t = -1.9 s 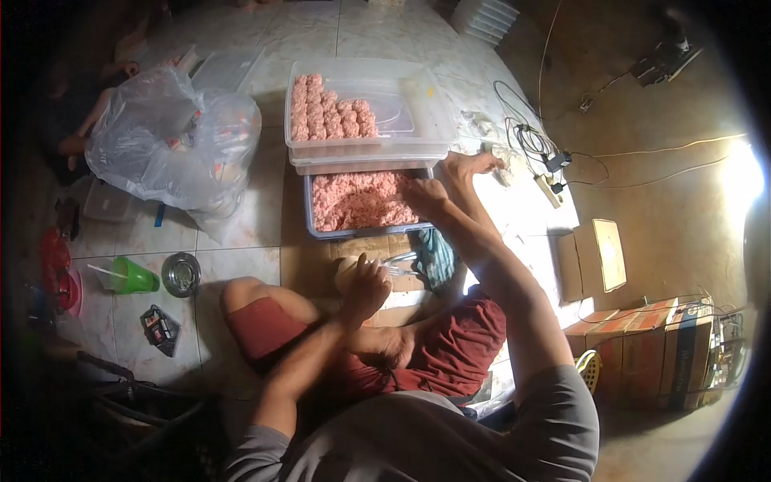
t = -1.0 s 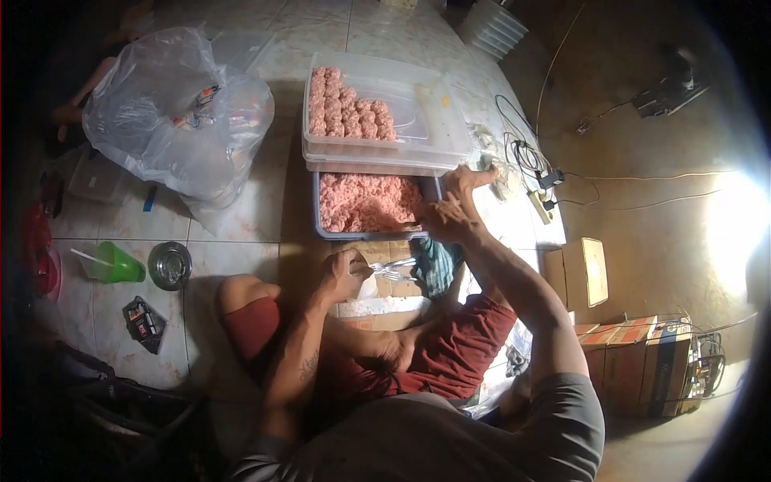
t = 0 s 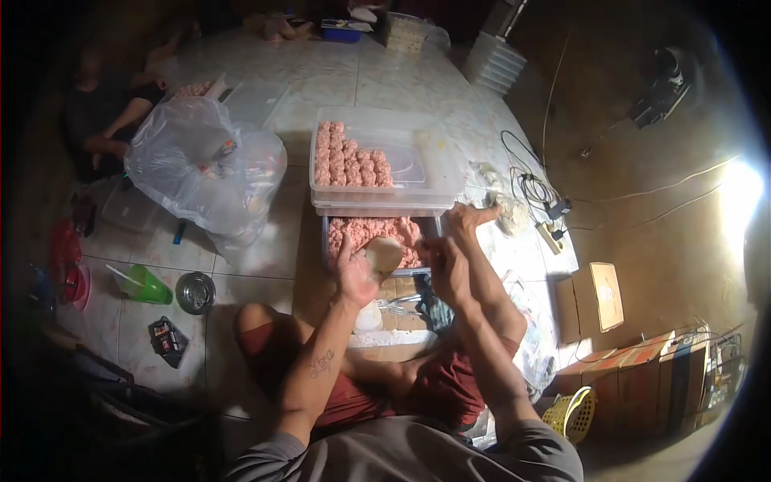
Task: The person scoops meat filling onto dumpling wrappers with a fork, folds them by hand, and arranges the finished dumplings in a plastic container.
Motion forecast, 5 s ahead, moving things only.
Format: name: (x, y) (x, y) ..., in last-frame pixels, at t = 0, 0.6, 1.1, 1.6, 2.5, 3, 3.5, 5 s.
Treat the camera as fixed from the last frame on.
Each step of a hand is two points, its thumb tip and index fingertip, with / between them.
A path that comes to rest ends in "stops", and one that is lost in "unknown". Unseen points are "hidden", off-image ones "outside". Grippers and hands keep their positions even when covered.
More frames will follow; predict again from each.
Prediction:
metal fork: (416, 245) (383, 276) (386, 288) (394, 308) (409, 290) (395, 309) (387, 315) (402, 306)
dumpling wrapper with meat filling: (382, 254) (359, 272) (367, 294) (367, 309) (391, 317) (364, 289) stops
left hand: (346, 234)/(388, 236) (318, 252)/(364, 249) (324, 271)/(369, 273) (337, 276)/(377, 288) (379, 295)/(393, 293) (381, 301)/(371, 286) (389, 298)/(380, 285) (385, 303)/(372, 279)
right hand: (432, 252)/(428, 246) (412, 291)/(396, 282) (405, 299)/(395, 286) (411, 319)/(401, 311) (400, 315)/(389, 308) (405, 311)/(396, 311) (398, 320)/(389, 318) (408, 316)/(398, 312)

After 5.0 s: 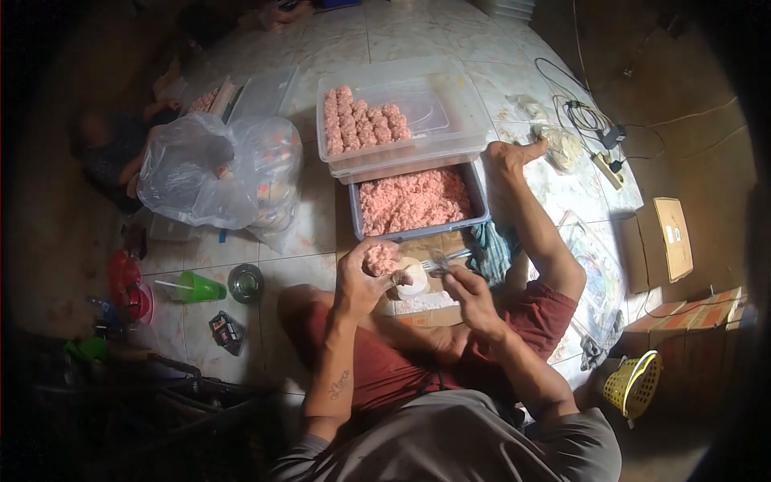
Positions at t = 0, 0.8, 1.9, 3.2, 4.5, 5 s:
metal fork: (435, 270) (424, 263) (437, 265) (429, 274) (459, 206) (459, 206)
dumpling wrapper with meat filling: (381, 259) (375, 262) (399, 269) (400, 267) (387, 89) (373, 104)
left hand: (410, 270)/(393, 245) (397, 265)/(384, 255) (424, 279)/(411, 265) (420, 277)/(409, 264) (300, 239)/(312, 230) (310, 228)/(317, 223)
right hand: (442, 280)/(432, 277) (448, 278)/(445, 270) (453, 281)/(451, 278) (447, 283)/(445, 278) (378, 91)/(381, 86) (358, 80)/(366, 83)

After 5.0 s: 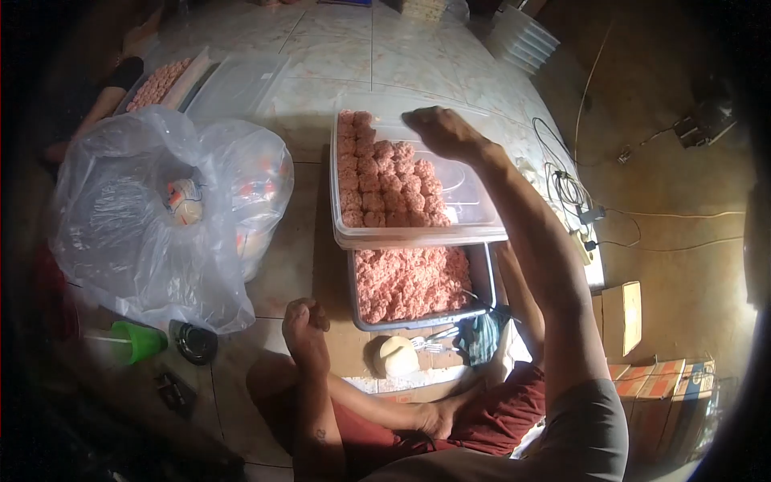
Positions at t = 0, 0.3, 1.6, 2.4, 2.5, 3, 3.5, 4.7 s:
metal fork: (467, 293) (467, 293) (459, 288) (453, 359) (434, 374) (473, 336) (476, 306) (438, 375)
dumpling wrapper with meat filling: hidden hidden (406, 361) (438, 349) (415, 365) (381, 375) (381, 366) (402, 379)
left hand: (301, 310)/(308, 302) (324, 313)/(330, 315) (408, 352)/(400, 339) (379, 356)/(433, 324) (369, 354)/(426, 325) (355, 354)/(400, 349) (372, 354)/(391, 353) (363, 356)/(419, 353)
right hand: (409, 121)/(409, 125) (498, 210)/(499, 207) (475, 288)/(470, 287) (468, 370)/(466, 367) (459, 381)/(452, 374) (476, 357)/(463, 346) (503, 297)/(489, 290) (460, 386)/(446, 376)

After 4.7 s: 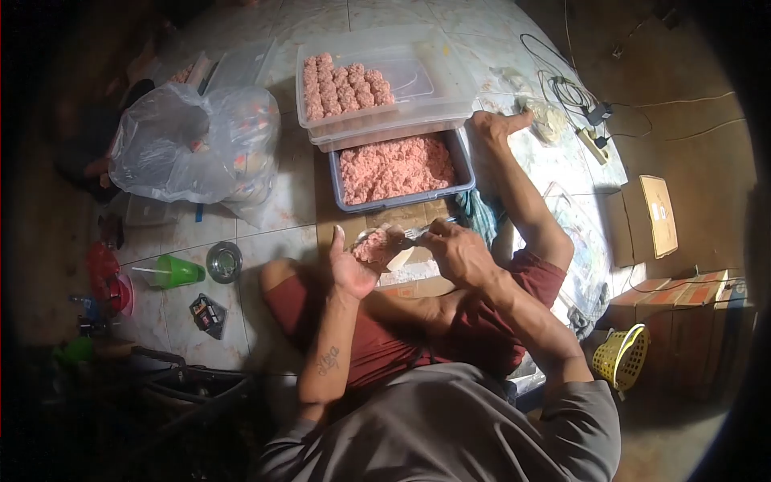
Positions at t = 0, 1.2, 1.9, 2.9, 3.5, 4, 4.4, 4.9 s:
metal fork: (407, 240) (385, 235) (426, 230) (401, 255) (399, 258) (416, 254) (413, 259) (426, 241)
dumpling wrapper with meat filling: (375, 247) (364, 234) (357, 233) (384, 248) (381, 247) (373, 238) (358, 233) (355, 235)
left hand: (333, 223)/(389, 222) (397, 247)/(378, 230) (390, 245)/(368, 223) (412, 262)/(393, 235) (409, 253)/(389, 239) (404, 257)/(388, 230) (406, 254)/(376, 227) (378, 240)/(357, 206)
right hand: (433, 252)/(415, 240) (410, 247)/(402, 242) (431, 248)/(423, 247) (415, 272)/(405, 269) (414, 274)/(407, 273) (449, 268)/(445, 259) (419, 271)/(423, 266) (445, 256)/(446, 248)

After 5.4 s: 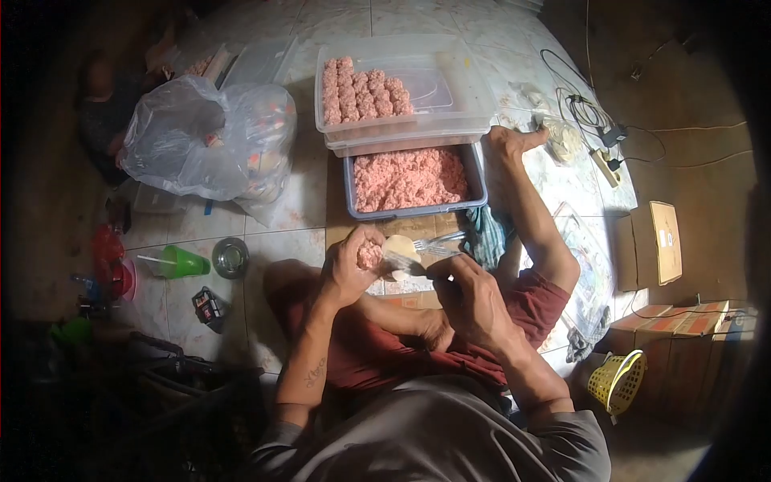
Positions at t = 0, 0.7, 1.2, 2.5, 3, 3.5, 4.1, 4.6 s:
metal fork: (410, 265) (409, 270) (412, 232) (461, 235) (453, 207) (417, 250) (409, 257) (410, 250)
dumpling wrapper with meat filling: (370, 255) (366, 260) (373, 260) (369, 272) (372, 268) (391, 248) stops
left hand: (391, 266)/(379, 241) (394, 277)/(376, 257) (398, 274)/(383, 253) (395, 285)/(377, 274) (400, 283)/(382, 269) (417, 252)/(404, 239) (408, 256)/(396, 244) (412, 249)/(397, 240)
right hand: (444, 282)/(435, 266) (441, 283)/(433, 275) (431, 249)/(431, 245) (472, 247)/(471, 236) (471, 217)/(470, 211) (442, 266)/(439, 264) (438, 270)/(436, 268) (440, 265)/(439, 262)

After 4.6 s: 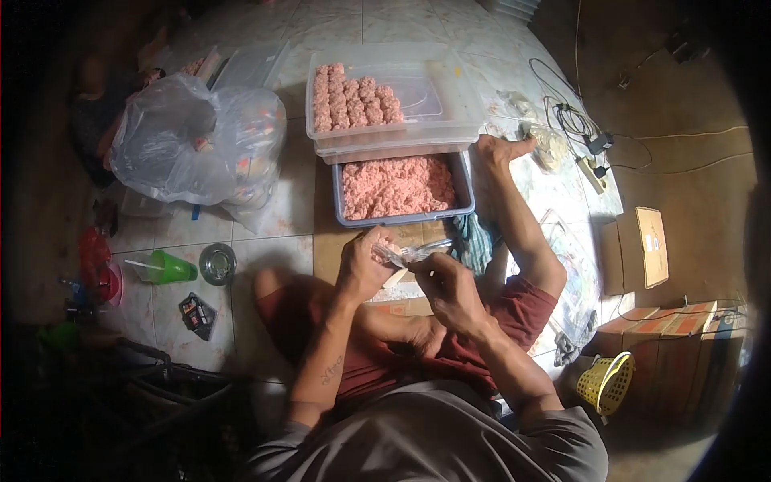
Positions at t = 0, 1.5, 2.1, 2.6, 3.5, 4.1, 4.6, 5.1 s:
metal fork: (398, 258) (440, 197) stops
dumpling wrapper with meat filling: (382, 251) (383, 82) stops
blue striped cloth: (471, 242) (471, 242) (471, 242) (487, 227) (448, 278) (465, 256) (475, 235) (503, 239)
left hand: (401, 257)/(386, 248) (304, 201)/(309, 199) (309, 207)/(324, 203) (359, 245)/(412, 246) (462, 267)/(470, 261) (464, 258)/(462, 231) (441, 250)/(462, 249) (385, 235)/(405, 234)
right hand: (430, 273)/(429, 270) (367, 68)/(378, 79) (506, 211)/(511, 205) (489, 235)/(494, 236) (471, 264)/(456, 265) (469, 261)/(476, 255) (478, 226)/(487, 229) (521, 233)/(518, 235)

